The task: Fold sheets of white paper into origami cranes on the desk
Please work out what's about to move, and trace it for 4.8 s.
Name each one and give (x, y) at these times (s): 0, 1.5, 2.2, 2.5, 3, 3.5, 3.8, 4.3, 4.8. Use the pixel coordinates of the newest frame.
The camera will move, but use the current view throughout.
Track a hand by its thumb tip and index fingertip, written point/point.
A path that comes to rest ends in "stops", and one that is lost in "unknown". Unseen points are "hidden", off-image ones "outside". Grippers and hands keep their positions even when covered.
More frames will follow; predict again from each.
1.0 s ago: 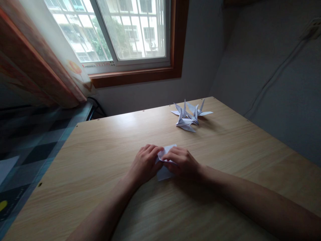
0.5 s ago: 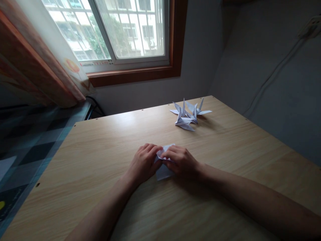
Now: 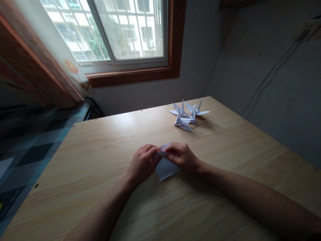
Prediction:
partly folded white paper: (166, 163) (167, 156) (168, 155) (167, 156) (167, 158) (167, 159) (167, 157) (165, 154) (165, 152)
left hand: (160, 156)/(162, 154) (154, 153)/(159, 151) (162, 161)/(160, 155) (162, 163)/(160, 145) (162, 163)/(160, 145) (161, 163)/(161, 144) (161, 162)/(160, 143) (156, 158)/(159, 143) (157, 156)/(159, 145)
right hand: (165, 154)/(164, 155) (174, 151)/(169, 151) (169, 157)/(166, 139) (171, 156)/(168, 136) (172, 157)/(167, 138) (173, 155)/(167, 142) (172, 153)/(167, 151) (171, 149)/(168, 149) (171, 150)/(168, 146)

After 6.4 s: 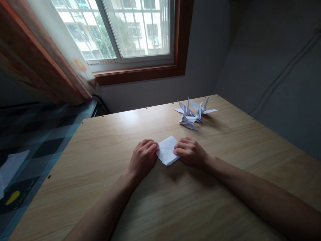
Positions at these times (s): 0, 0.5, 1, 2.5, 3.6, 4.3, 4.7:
partly folded white paper: (168, 151) (169, 146) (172, 141) (167, 152) (169, 152) (169, 150) (170, 143)
left hand: (156, 151)/(159, 154) (160, 150)/(158, 156) (157, 148)/(157, 150) (160, 155)/(164, 156) (162, 154)/(165, 154) (165, 157)/(166, 153) (166, 157)/(167, 155)
right hand: (176, 153)/(176, 157) (175, 148)/(180, 151) (179, 137)/(181, 138) (168, 161)/(169, 164) (181, 151)/(177, 155) (181, 153)/(171, 152) (179, 149)/(176, 149)

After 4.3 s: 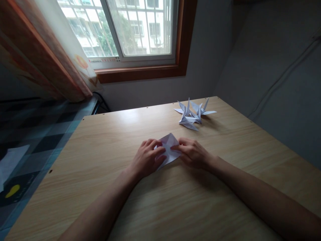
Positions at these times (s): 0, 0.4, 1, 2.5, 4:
partly folded white paper: (169, 149) (169, 142) (168, 144) (168, 143) (163, 144)
left hand: (164, 156)/(165, 152) (165, 155)/(166, 154) (166, 160)/(170, 153) (169, 162)/(171, 148) (164, 153)/(161, 150)
right hand: (180, 152)/(171, 151) (178, 148)/(175, 148) (174, 154)/(165, 135) (172, 146)/(173, 129) (161, 144)/(164, 129)

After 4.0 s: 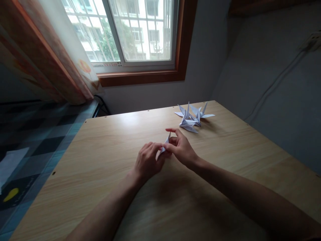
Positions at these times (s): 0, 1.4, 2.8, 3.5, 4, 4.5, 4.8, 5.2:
partly folded white paper: (166, 145) (174, 154) (168, 150) (170, 142) (170, 144) (168, 140) (170, 139) (169, 142)
left hand: (167, 154)/(163, 151) (164, 156)/(171, 157) (163, 156)/(165, 158) (171, 161)/(167, 142) (169, 160)/(167, 155) (163, 155)/(165, 156) (162, 158)/(172, 152) (167, 159)/(173, 155)
right hand: (164, 145)/(166, 131) (186, 151)/(175, 143) (180, 152)/(174, 150) (182, 148)/(173, 143) (180, 151)/(176, 153) (171, 146)/(170, 139) (176, 144)/(176, 126) (173, 140)/(175, 141)

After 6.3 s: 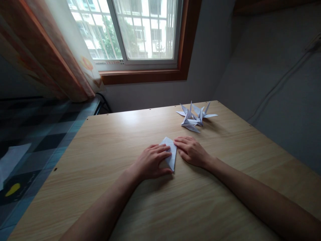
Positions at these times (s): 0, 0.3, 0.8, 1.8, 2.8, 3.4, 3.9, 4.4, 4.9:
left hand: (172, 172)/(172, 156) (167, 156)/(167, 154) (160, 148)/(161, 140) (162, 148)/(159, 133) (167, 157)/(168, 153) stops
right hand: (179, 150)/(172, 143) (179, 152)/(174, 148) (174, 146)/(176, 150) (173, 148)/(170, 148) (175, 153)/(173, 143) (175, 150)/(173, 141) (175, 148)/(174, 147) (175, 148)/(172, 139) (174, 150)/(173, 144)

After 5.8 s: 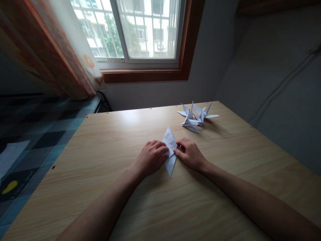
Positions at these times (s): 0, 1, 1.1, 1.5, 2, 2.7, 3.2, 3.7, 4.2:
left hand: (167, 156)/(168, 153) (167, 155)/(168, 153) (167, 155)/(169, 153) (166, 154)/(169, 153) (164, 154)/(166, 141) (164, 153)/(164, 137) (161, 153)/(167, 148) (159, 158)/(169, 147) (161, 146)/(161, 150)
right hand: (175, 150)/(174, 147) (175, 150)/(174, 146) (176, 149)/(174, 142) (175, 152)/(170, 151) (175, 148)/(173, 141) (177, 147)/(171, 139) (179, 148)/(171, 145) (177, 153)/(172, 151) (172, 152)/(174, 135)

